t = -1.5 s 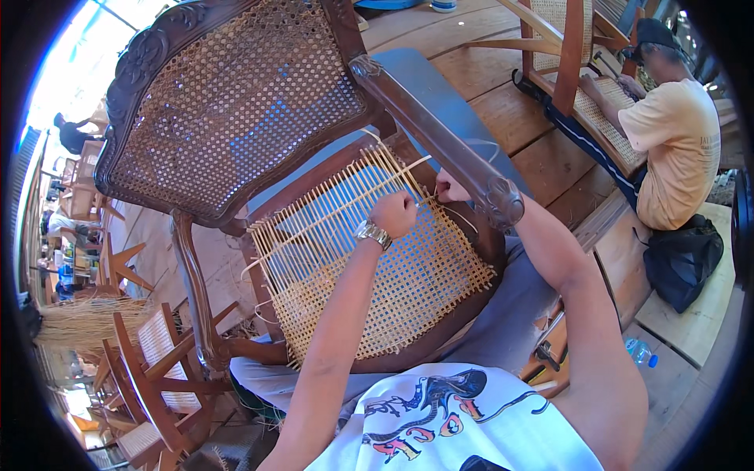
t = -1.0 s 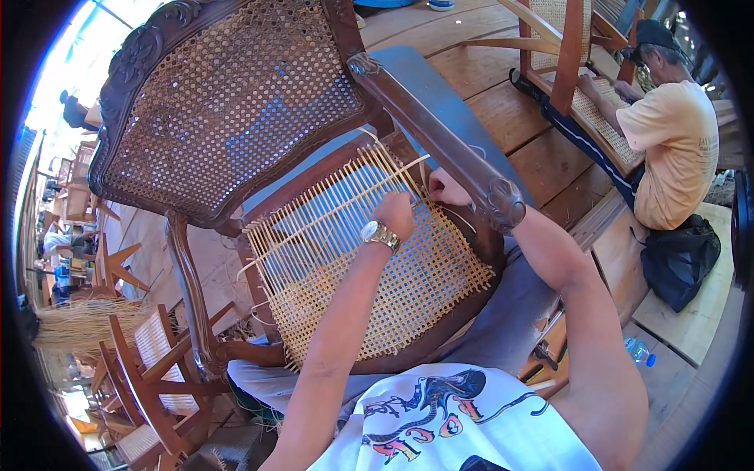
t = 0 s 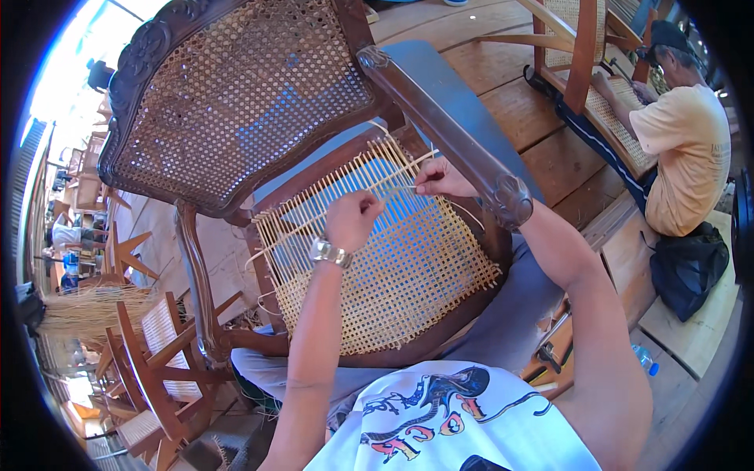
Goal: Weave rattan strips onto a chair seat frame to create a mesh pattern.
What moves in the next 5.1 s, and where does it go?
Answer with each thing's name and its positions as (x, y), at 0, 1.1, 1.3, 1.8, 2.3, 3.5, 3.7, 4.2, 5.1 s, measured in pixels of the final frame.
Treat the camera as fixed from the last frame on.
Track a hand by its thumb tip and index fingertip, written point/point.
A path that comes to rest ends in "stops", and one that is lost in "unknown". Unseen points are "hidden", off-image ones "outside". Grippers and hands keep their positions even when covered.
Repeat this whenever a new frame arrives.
dark-handled metal weaving tool: hidden (409, 209) (390, 216) (401, 210) (411, 205) (411, 202) hidden hidden (324, 255)
thin rattan weaving strand: (401, 188) (426, 200) (424, 201) (427, 190) (425, 195) (423, 194) (415, 206) (433, 179) (454, 185)
left hand: (381, 206)/(373, 206) (402, 209)/(395, 213) (403, 215)/(394, 221) (401, 201)/(396, 206) (410, 207)/(400, 213) (409, 205)/(399, 212) (396, 213)/(386, 218) (315, 289)/(303, 299) (339, 263)/(320, 277)
right hand: (417, 194)/(418, 192) (438, 192)/(443, 189) (437, 187)/(443, 185) (436, 188)/(443, 185) (435, 191)/(441, 190) (436, 196)/(438, 190) (436, 205)/(433, 195) (441, 177)/(435, 162) (470, 165)/(468, 156)

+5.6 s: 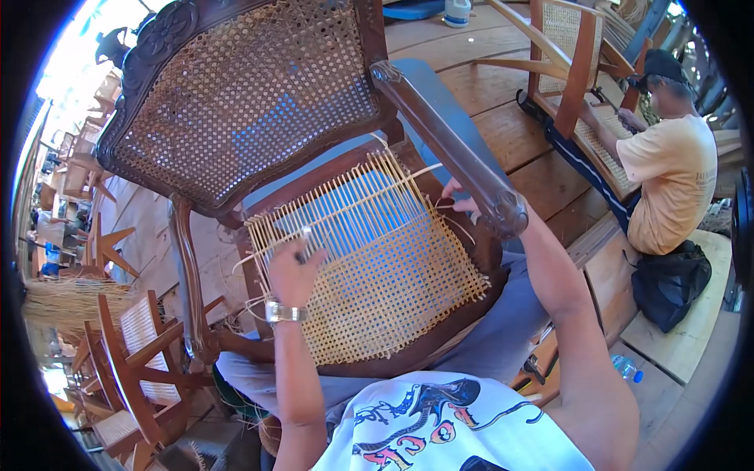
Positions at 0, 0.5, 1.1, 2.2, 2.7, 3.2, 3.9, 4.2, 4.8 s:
dark-handled metal weaving tool: (303, 245) (348, 250) (341, 248) (339, 243) (371, 229) (368, 225) (366, 230) (365, 225) (296, 266)
thin rattan weaving strand: (441, 207) (437, 204) (434, 208) (455, 223) stops
left hand: (326, 256)/(305, 247) (366, 260)/(351, 261) (366, 258)/(348, 264) (363, 258)/(340, 257) (386, 244)/(372, 243) (387, 236)/(374, 244) (386, 239)/(376, 246) (379, 236)/(368, 243) (309, 273)/(300, 271)
right hand: (458, 202)/(453, 192) (442, 189)/(445, 184) (441, 191)/(446, 200) (512, 175)/(509, 171) (475, 271)/(480, 253) (434, 234)/(432, 210) (429, 244)/(434, 217) (436, 307)/(438, 282) (412, 296)/(409, 270)

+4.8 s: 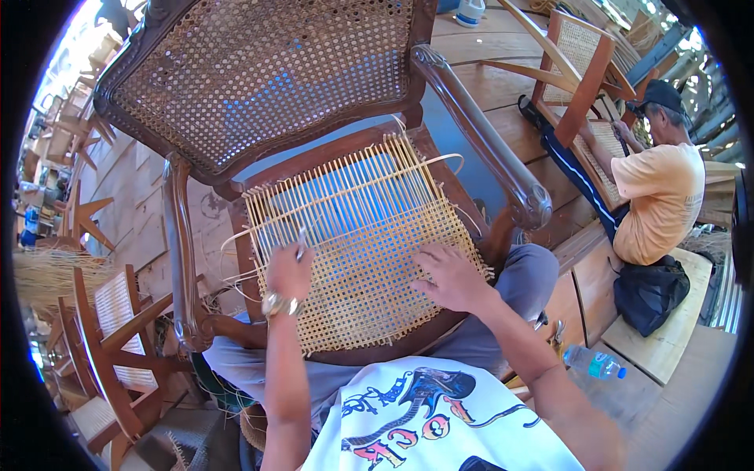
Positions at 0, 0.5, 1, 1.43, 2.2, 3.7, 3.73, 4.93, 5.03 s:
dark-handled metal weaving tool: (300, 244) (348, 312) (336, 323) stops
thin rattan weaving strand: (462, 213) (462, 213) (393, 226) (315, 241) (511, 197) (411, 199) (418, 199) (407, 207) (411, 211)
left hand: (309, 253)/(298, 250) (360, 310)/(354, 291) (336, 230)/(332, 232) (261, 271)/(250, 275) (494, 241)/(474, 197) outside outside (375, 217)/(370, 204) (395, 229)/(394, 214)
right hand: (418, 282)/(417, 255) (412, 303)/(412, 288) (445, 305)/(442, 292) (354, 234)/(348, 230) unknown

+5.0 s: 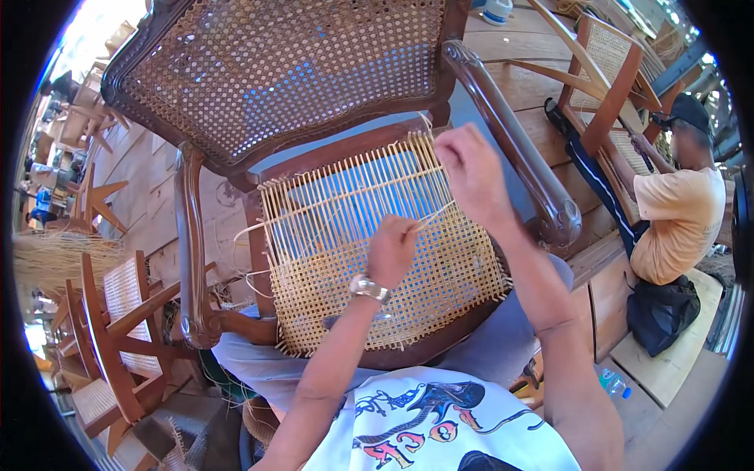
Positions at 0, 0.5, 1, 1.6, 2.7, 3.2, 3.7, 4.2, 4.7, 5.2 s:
thin rattan weaving strand: (434, 214) (431, 215) (497, 194) (433, 214) (502, 197) (505, 196) (503, 196) (507, 196) (507, 195) (420, 216)
thick rattan guide strip: (349, 195) (349, 195) (351, 194) (347, 181) (357, 176) stops
left hand: (416, 232)/(415, 216) (405, 249)/(408, 232) (391, 202)/(382, 188) (299, 228)/(277, 216) (404, 249)/(414, 225) (409, 252)/(424, 235) (419, 259)/(438, 245) (409, 267)/(427, 254) (402, 265)/(416, 254) (380, 213)/(379, 203)
right hand: (438, 153)/(438, 148) (449, 172)/(447, 171) (431, 189)/(428, 185) (443, 187)/(443, 187) (444, 202)/(441, 198) (446, 198)/(445, 192) (451, 194)/(449, 188) (451, 195)/(449, 188) (452, 194)/(450, 187) (461, 179)/(460, 176)

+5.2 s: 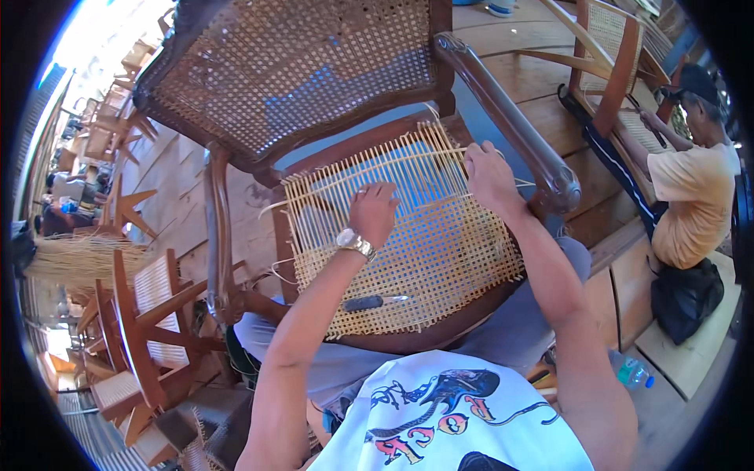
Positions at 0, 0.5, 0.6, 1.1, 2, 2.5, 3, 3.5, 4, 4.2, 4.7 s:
thin rattan weaving strand: (436, 203) (459, 203) (460, 210) (455, 195) (452, 184) stops
left hand: (397, 201)/(397, 191) (448, 213)/(444, 206) (454, 219)/(449, 212) (444, 190)/(441, 189) (447, 185)/(445, 185) (444, 191)/(441, 190) (439, 186)/(439, 187) (440, 190)/(437, 193) (439, 188)/(439, 196) (435, 186)/(438, 192) (430, 190)/(429, 192)
right hand: (473, 165)/(472, 162) (471, 161)/(471, 160) (470, 161)/(470, 160) (464, 162)/(464, 160) (467, 189)/(465, 186) (462, 186)/(462, 185) (466, 190)/(464, 183) (462, 188)/(460, 181) (464, 191)/(463, 182) (460, 192)/(458, 179) (465, 189)/(461, 183)

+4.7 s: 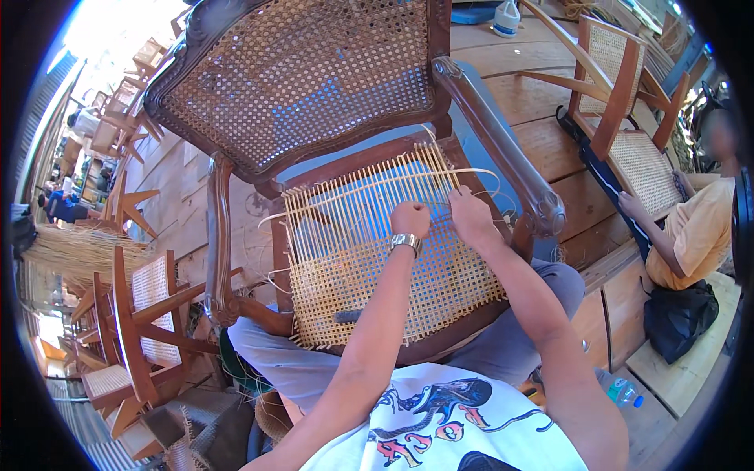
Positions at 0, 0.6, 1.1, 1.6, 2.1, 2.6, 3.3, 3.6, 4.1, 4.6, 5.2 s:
thin rattan weaving strand: (439, 204) (435, 204) (442, 211) (411, 226) (401, 187) (424, 203) (427, 210) (426, 208) (426, 209) (423, 214) (421, 216)
left hand: (422, 209)/(422, 210) (419, 206)/(415, 210) (422, 201)/(431, 207) (354, 235)/(353, 240) (381, 183)/(383, 184) (416, 211)/(410, 215) (411, 209)/(413, 217) (415, 211)/(416, 216) (414, 212)/(414, 216) (414, 216)/(411, 216) (409, 216)/(407, 217)
right hand: (456, 209)/(453, 203) (456, 208)/(451, 201) (448, 202)/(448, 200) (474, 213)/(471, 209) (422, 189)/(418, 188) (435, 204)/(435, 204) (442, 207)/(444, 205) (441, 204)/(441, 203) (439, 211)/(442, 209) (433, 213)/(436, 211) (435, 215)/(437, 213)

